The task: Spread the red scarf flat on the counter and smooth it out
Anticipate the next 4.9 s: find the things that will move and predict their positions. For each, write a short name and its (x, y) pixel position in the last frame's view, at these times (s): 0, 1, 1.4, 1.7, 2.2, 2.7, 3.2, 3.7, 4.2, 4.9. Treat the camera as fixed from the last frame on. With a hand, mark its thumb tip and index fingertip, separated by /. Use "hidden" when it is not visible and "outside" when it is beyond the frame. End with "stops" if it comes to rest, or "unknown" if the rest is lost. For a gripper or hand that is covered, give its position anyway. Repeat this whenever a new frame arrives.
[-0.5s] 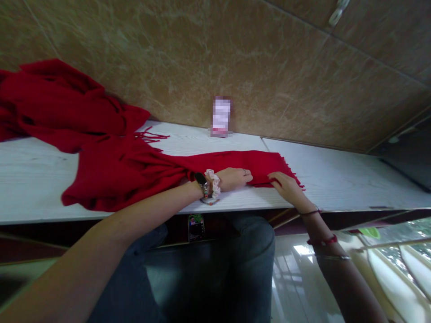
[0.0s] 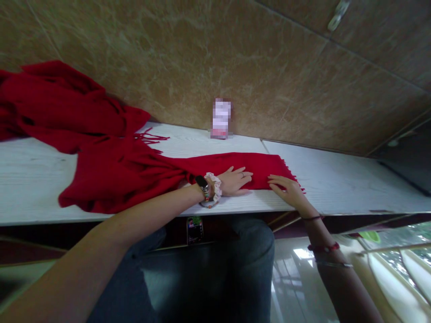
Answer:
red fringed scarf: (176, 170) (176, 169) (193, 169) (190, 169) (190, 170) (189, 170) (173, 167) (173, 167) (172, 170) (170, 175)
left hand: (250, 192)/(250, 183) (233, 192)/(239, 179) (170, 175)/(177, 155) (136, 149)/(136, 134) (127, 153)/(124, 139) (129, 157)/(126, 144) (18, 81)/(10, 57) (42, 144)/(50, 115) unknown
right hand: (270, 184)/(266, 182) (247, 162)/(243, 156) (248, 160)/(244, 154) (205, 171)/(199, 158) (206, 176)/(202, 163) (208, 180)/(204, 170) (209, 182)/(200, 173) (210, 178)/(201, 172) (211, 182)/(201, 172) (207, 183)/(195, 175)

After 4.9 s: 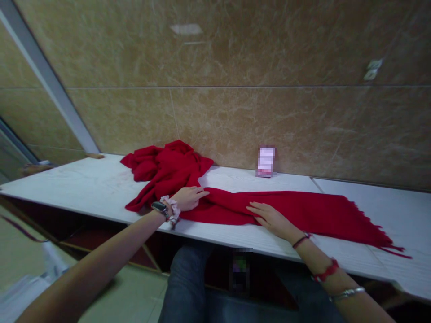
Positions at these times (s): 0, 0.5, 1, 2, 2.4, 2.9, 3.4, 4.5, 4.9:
red fringed scarf: (226, 206) (227, 209) (229, 205) (233, 207) (233, 207) (233, 207) (232, 208) (235, 209) (237, 206)
left hand: (197, 200)/(209, 195) (198, 207)/(205, 207) (198, 196)/(203, 197) (212, 213)/(224, 214) (214, 218)/(224, 217) (211, 216)/(217, 219) (235, 191)/(237, 192) (238, 195)/(239, 198) (239, 179)/(240, 179)
right hand: (256, 217)/(245, 208) (263, 221)/(251, 212) (263, 217)/(252, 210) (264, 228)/(257, 208) (264, 227)/(256, 211) (270, 234)/(260, 219) (265, 205)/(259, 196) (262, 209)/(257, 195) (262, 209)/(257, 195)

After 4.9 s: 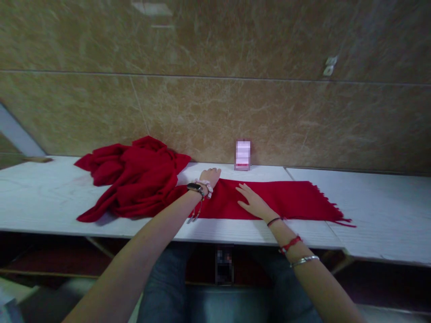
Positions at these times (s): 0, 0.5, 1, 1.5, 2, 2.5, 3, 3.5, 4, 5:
left hand: (215, 174)/(218, 174) (222, 193)/(224, 188) (221, 194)/(223, 188) (220, 193)/(223, 188) (223, 195)/(223, 188) (231, 194)/(230, 186) stops
right hand: (239, 202)/(235, 189) (238, 202)/(235, 194) (243, 200)/(239, 194) (247, 197)/(242, 194) (246, 199)/(245, 191) (242, 197)/(241, 188) (239, 194)/(239, 187) (249, 193)/(248, 187) (242, 197)/(239, 190) (237, 190)/(235, 183)

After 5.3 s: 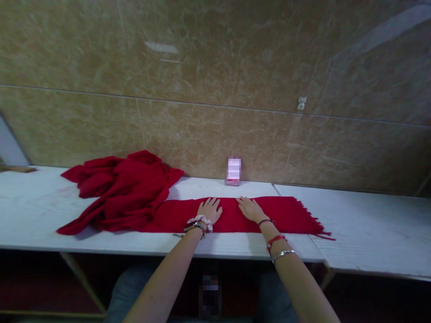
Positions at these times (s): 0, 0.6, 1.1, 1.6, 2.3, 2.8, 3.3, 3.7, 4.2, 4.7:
right hand: (240, 206)/(237, 199) (274, 201)/(272, 196) (248, 199)/(246, 191) (265, 204)/(262, 198) (242, 206)/(240, 198) (264, 207)/(262, 200) (263, 203)/(264, 195) (244, 213)/(241, 205) (273, 203)/(273, 197) (249, 212)/(246, 204)

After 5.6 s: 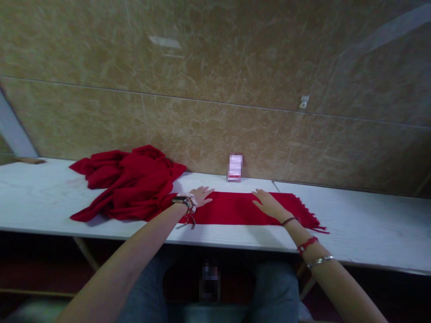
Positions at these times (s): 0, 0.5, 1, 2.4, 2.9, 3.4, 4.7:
red fringed scarf: (209, 208) (196, 207) hidden (194, 210) stops
left hand: (211, 199)/(213, 190) (172, 200)/(173, 198) unknown
right hand: (254, 201)/(252, 193) (224, 211)/(223, 203) (226, 209)/(225, 203) stops

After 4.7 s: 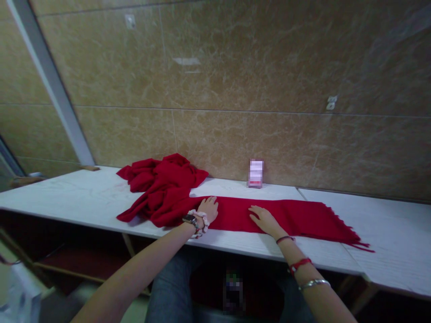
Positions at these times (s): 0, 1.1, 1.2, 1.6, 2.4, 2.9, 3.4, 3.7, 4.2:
left hand: (216, 210)/(219, 206) (230, 210)/(225, 201) stops
right hand: (251, 215)/(248, 210) (251, 215)/(248, 209) (251, 215)/(248, 210) (237, 208)/(235, 200) (257, 208)/(257, 202) (254, 207)/(253, 201) (238, 207)/(239, 199) (253, 213)/(252, 205) (237, 213)/(240, 204)

